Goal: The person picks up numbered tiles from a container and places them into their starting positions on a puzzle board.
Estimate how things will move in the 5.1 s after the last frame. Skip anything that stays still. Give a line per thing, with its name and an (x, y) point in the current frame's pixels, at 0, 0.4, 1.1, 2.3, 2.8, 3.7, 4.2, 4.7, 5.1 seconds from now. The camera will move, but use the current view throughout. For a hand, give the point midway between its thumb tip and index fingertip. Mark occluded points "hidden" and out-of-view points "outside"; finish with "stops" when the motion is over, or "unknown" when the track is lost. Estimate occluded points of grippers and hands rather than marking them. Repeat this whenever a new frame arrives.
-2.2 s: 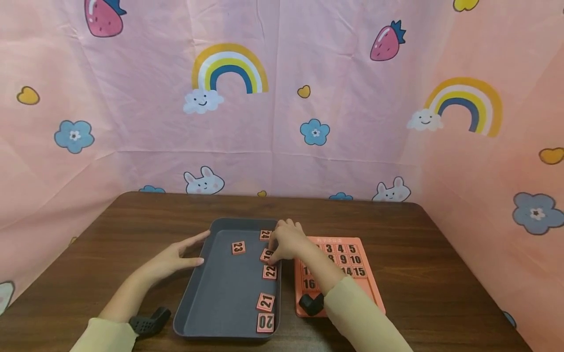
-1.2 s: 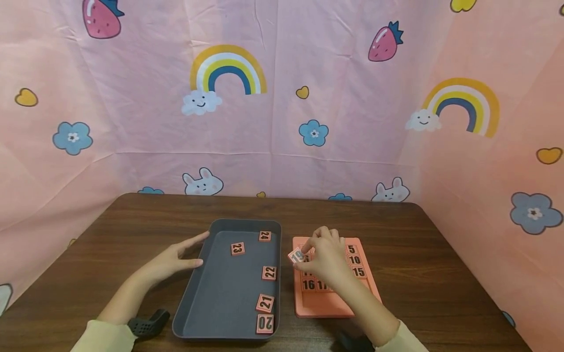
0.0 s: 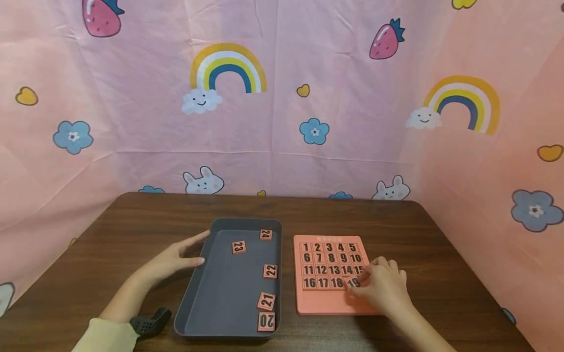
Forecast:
pink number 20 tile: (266, 322) (266, 322) (266, 322) (266, 322) (266, 322) (262, 322) (259, 322) (252, 318) (250, 306)
right hand: (344, 287) (343, 291) (342, 284) (249, 301) (251, 309) (252, 315) (251, 319) (247, 314) (248, 306)

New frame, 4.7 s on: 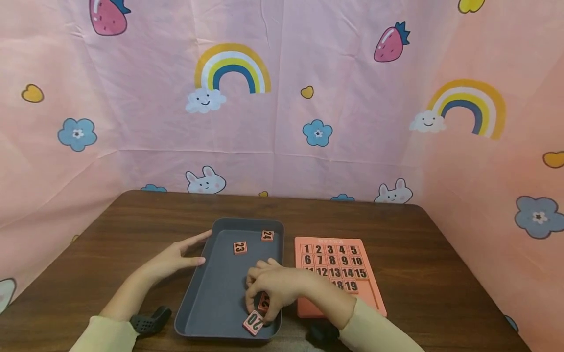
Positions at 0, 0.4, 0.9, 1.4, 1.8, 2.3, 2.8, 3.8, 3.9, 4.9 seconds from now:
pink number 20 tile: (254, 323) (252, 310) (281, 287) (320, 281) (343, 278) (366, 284) stops
right hand: (249, 318) (251, 310) (278, 294) (315, 289) (336, 284) (359, 292) (360, 296) (302, 288) (286, 290) (261, 307)

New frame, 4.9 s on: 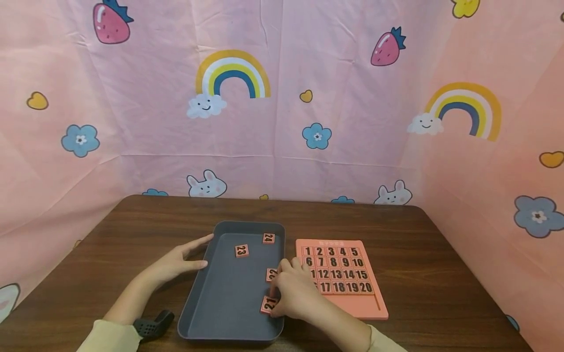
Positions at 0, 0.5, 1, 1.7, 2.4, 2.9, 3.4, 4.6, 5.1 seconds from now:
pink number 21 tile: (269, 305) (267, 297) (287, 283) (319, 302) (314, 301) stops
right hand: (263, 309) (262, 303) (283, 290) (311, 308) (306, 308) (299, 293) (273, 278) (266, 280) (264, 278)

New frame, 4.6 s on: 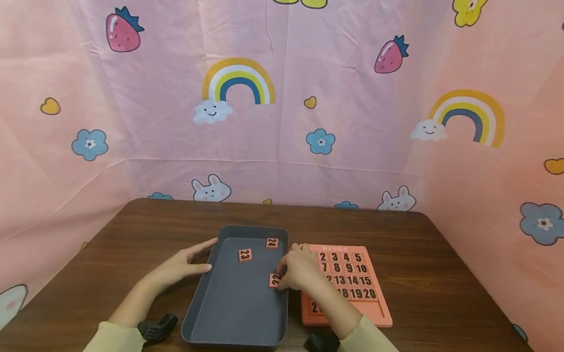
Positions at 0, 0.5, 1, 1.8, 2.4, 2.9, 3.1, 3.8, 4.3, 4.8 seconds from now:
pink number 22 tile: (275, 281) (273, 276) (278, 274) (331, 296) (332, 307) (331, 307) hidden hidden hidden hidden
right hand: (268, 283) (266, 281) (271, 281) (323, 303) (326, 315) (322, 308) (310, 298) (256, 270) (238, 264) (237, 258)

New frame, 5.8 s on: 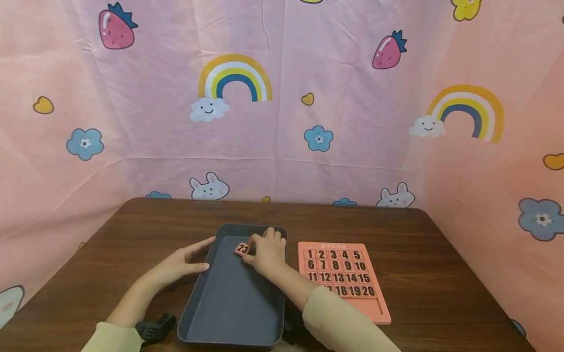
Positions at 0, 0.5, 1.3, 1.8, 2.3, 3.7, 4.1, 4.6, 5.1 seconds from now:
pink number 23 tile: (242, 249) (248, 247) (296, 275) (327, 292) (344, 303) stops
right hand: (237, 253) (242, 249) (292, 277) (320, 295) (336, 305) (310, 282) (284, 263) (262, 250) (260, 248)

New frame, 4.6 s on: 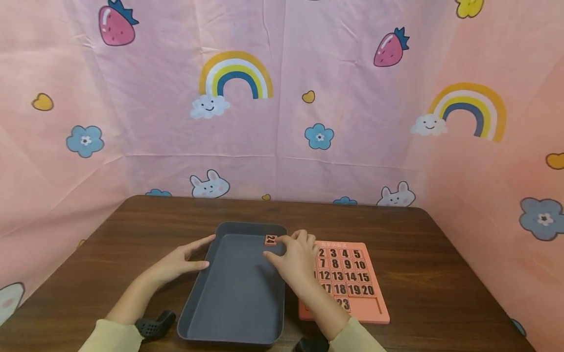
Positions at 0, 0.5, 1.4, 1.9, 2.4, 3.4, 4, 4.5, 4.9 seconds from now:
pink number 24 tile: (271, 240) (271, 241) (270, 239) (268, 239) (270, 238) (286, 266) (315, 282) (342, 294) (353, 301)
right hand: (262, 247) (259, 245) (263, 244) (258, 243) (260, 241) (277, 269) (307, 284) (333, 298) (342, 303)

